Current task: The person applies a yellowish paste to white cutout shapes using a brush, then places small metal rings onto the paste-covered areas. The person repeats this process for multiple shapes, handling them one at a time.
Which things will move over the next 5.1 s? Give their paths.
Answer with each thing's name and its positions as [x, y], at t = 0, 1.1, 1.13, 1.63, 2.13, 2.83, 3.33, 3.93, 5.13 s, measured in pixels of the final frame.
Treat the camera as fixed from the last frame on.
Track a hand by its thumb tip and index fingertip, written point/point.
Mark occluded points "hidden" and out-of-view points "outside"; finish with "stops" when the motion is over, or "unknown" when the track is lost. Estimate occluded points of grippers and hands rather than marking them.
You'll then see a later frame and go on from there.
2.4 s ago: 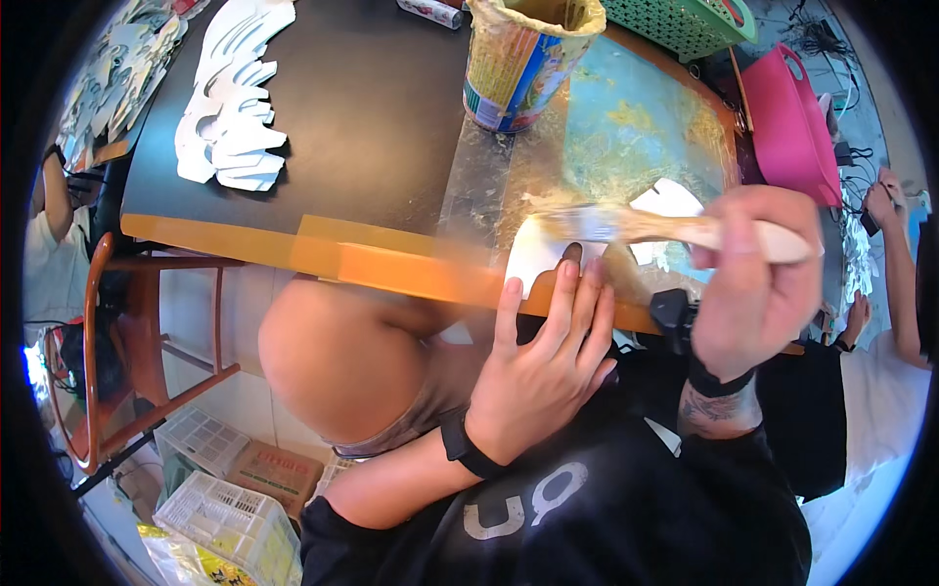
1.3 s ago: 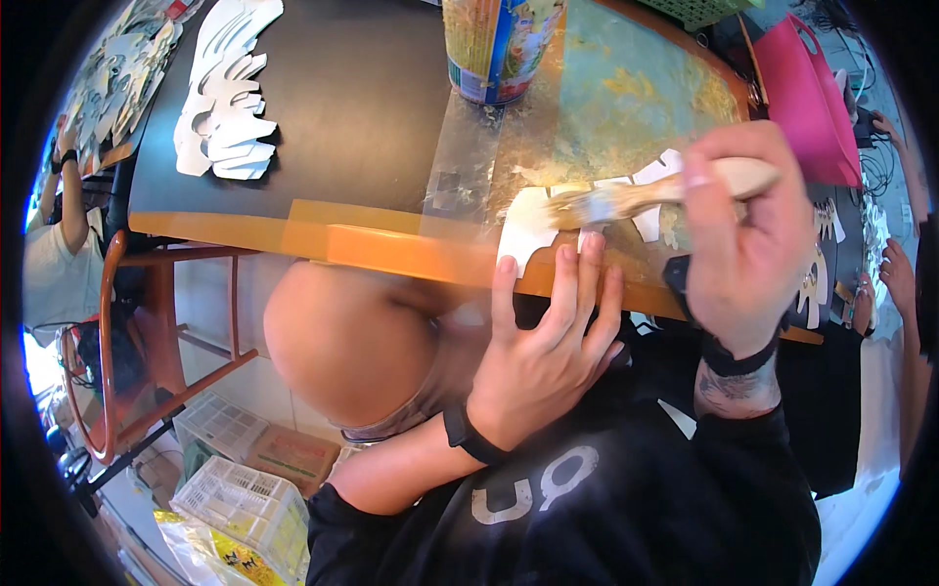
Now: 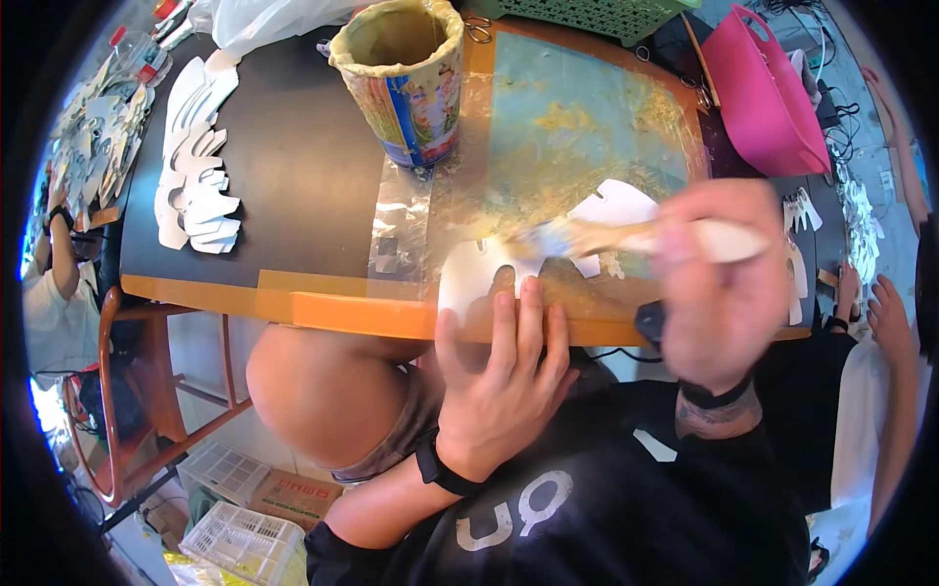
wooden-handled paste brush: [634, 239] outside outside hidden outside outside [861, 105] [662, 233] [618, 219]
left hand: [562, 374]/[554, 313] [564, 368]/[554, 308] [564, 369]/[555, 308] [566, 366]/[556, 306] [562, 365]/[552, 304] [562, 360]/[553, 305] [561, 362]/[553, 302] [586, 363]/[559, 301] [582, 359]/[561, 301]
right hand: [664, 213]/[666, 203] outside outside unknown

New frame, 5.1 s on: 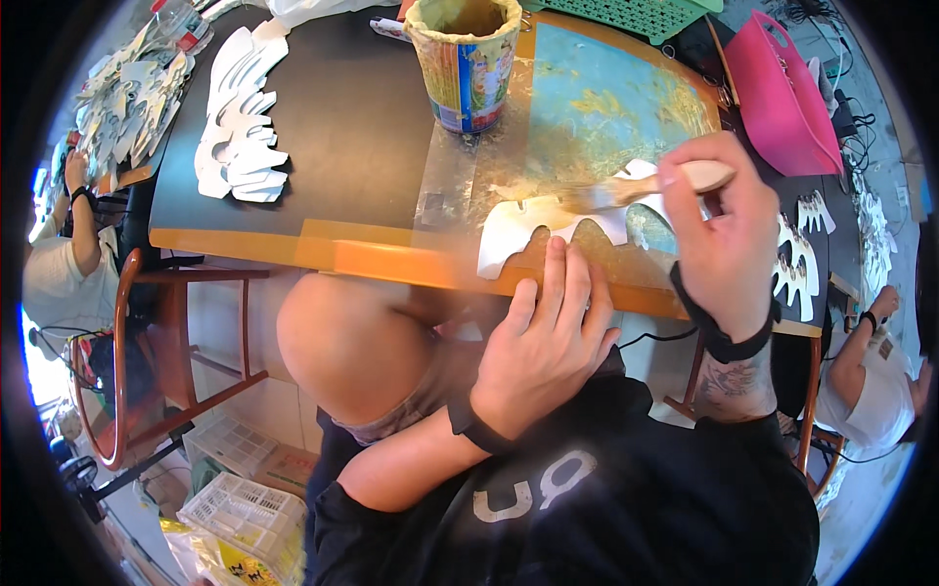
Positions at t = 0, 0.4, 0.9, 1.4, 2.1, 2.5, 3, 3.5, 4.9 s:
wooden-handled paste brush: [646, 188] [631, 214] [634, 195] [674, 196] [743, 173] outside outside outside [686, 174]
left hand: [605, 328]/[589, 269] [597, 329]/[587, 271] [595, 327]/[587, 269] [591, 329]/[581, 271] [588, 325]/[583, 275] [587, 326]/[590, 273] [578, 327]/[595, 275] [577, 325]/[595, 275] [673, 323]/[650, 259]
right hand: [663, 169]/[672, 161] [651, 210]/[656, 200] [650, 196]/[658, 185] [679, 194]/[691, 182] [764, 162]/[768, 150] unknown

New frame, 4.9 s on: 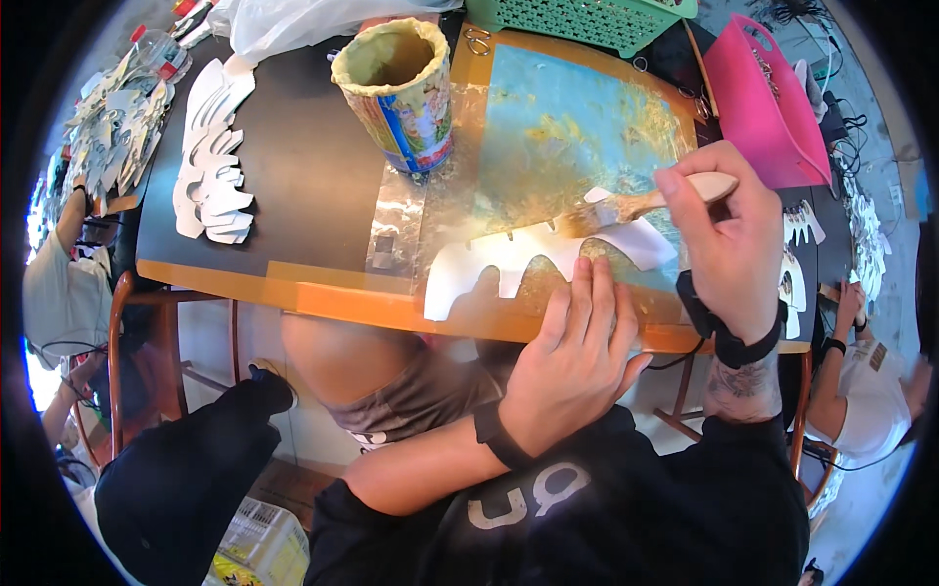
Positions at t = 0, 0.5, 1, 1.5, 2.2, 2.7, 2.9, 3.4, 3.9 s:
wooden-handled paste brush: [646, 204] [676, 191] [683, 202] [650, 222] [736, 25] outside [732, 23] [519, 132] [481, 164]
colorful can of yellow paste: [399, 98] [399, 98] [399, 98] [399, 98] [399, 98] [415, 101] [458, 135] [445, 160] [414, 162]
left hand: [640, 353]/[614, 290] [640, 336]/[621, 269] [637, 333]/[622, 267] [641, 350]/[622, 274] [641, 348]/[630, 286] [421, 169]/[377, 82] [433, 183]/[417, 91] [427, 180]/[409, 114] [418, 188]/[388, 117]
right hand: [665, 178]/[677, 177] [693, 166]/[704, 167] [698, 183]/[710, 183] [663, 209]/[676, 211] [807, 34]/[787, 12] outside [828, 79]/outside [537, 170]/[541, 121] [468, 177]/[502, 152]

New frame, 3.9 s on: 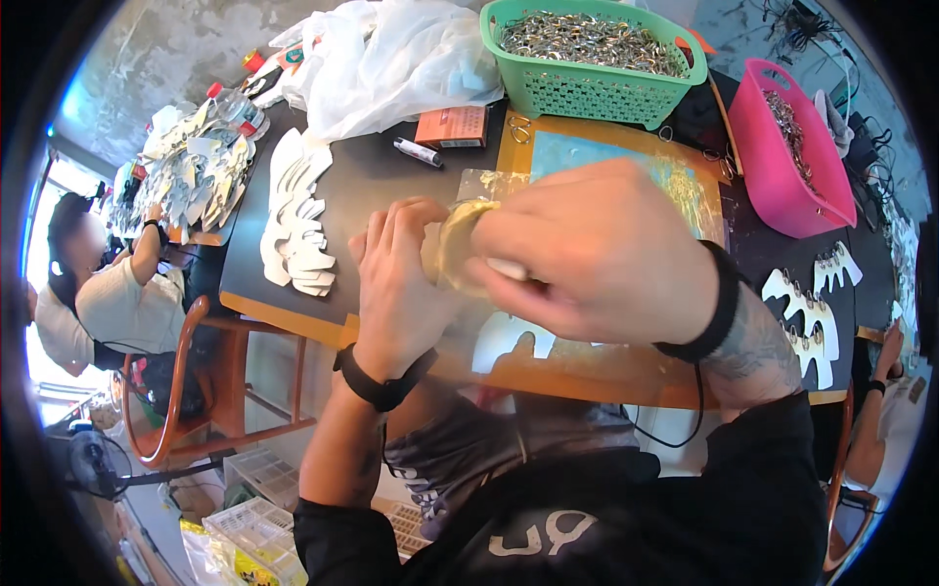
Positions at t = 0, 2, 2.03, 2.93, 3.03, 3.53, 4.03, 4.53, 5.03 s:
wooden-handled paste brush: [499, 265] [683, 239] [680, 242] [715, 256] [709, 264] [673, 262] [670, 273] [716, 258] [587, 288]
colorful can of yellow paste: [462, 249] [443, 206] stops
left hand: [468, 267]/[441, 213] [679, 397]/[668, 344] [679, 398]/[668, 345] [677, 403]/[665, 353] [677, 404]/[665, 353] [678, 402]/[665, 353] [676, 403]/[665, 352] [625, 428]/[622, 375] [566, 423]/[532, 378]
right hand: [491, 273]/[512, 257] [703, 205]/[706, 207] [699, 210]/[702, 210] [728, 231]/[733, 229] [725, 245]/[729, 242] [692, 246]/[697, 240] [686, 266]/[693, 257] [746, 234]/[746, 224] [595, 263]/[603, 263]

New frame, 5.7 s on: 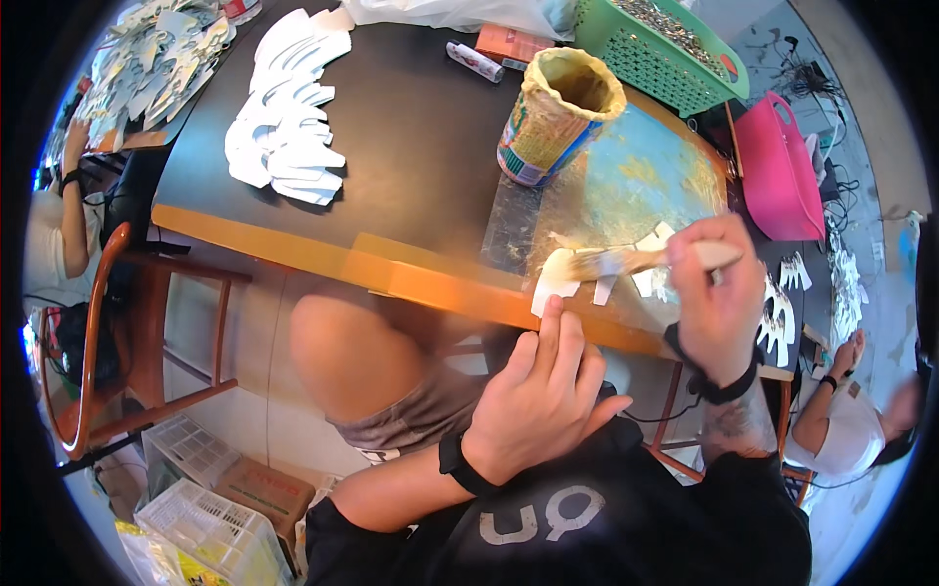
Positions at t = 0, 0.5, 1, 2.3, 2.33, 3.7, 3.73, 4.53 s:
wooden-handled paste brush: [653, 259] [668, 256] [678, 245] [712, 255] [725, 254] [610, 84] stops
left hand: [618, 398]/[572, 350] [606, 399]/[569, 353] [592, 397]/[560, 356] [558, 382]/[555, 348] [557, 382]/[555, 348] [504, 396]/[521, 384] [507, 397]/[524, 384] [559, 404]/[577, 392]
right hand: [685, 242]/[688, 241] [683, 247]/[688, 244] [695, 226]/[701, 228] [736, 248]/[739, 247] [743, 244]/[747, 244] [675, 43]/[671, 38] [666, 35]/[660, 28] [680, 24]/[670, 19]

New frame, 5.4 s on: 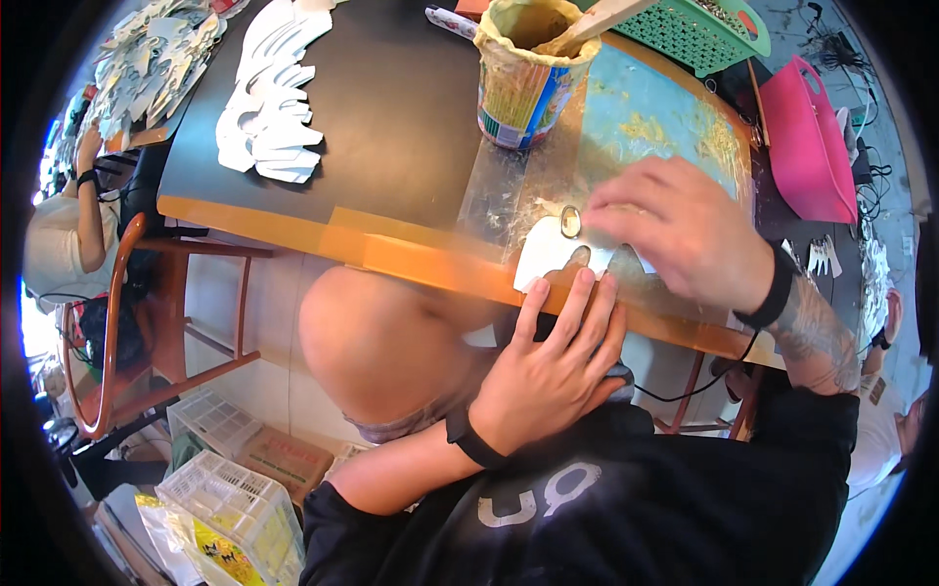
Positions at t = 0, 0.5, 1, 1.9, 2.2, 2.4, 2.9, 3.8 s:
small oval metal ring: hidden hidden hidden hidden hidden hidden [717, 93] [606, 217]
left hand: [613, 382]/[613, 311] [608, 380]/[613, 313] [604, 377]/[613, 312] [580, 358]/[599, 315] [583, 358]/[598, 314] [588, 357]/[603, 309] [592, 373]/[607, 326] [601, 368]/[608, 316]
right hand: [631, 238]/[598, 215] [622, 265]/[579, 230] [627, 253]/[603, 221] outside outside outside [725, 100]/[719, 90] [654, 269]/[619, 234]

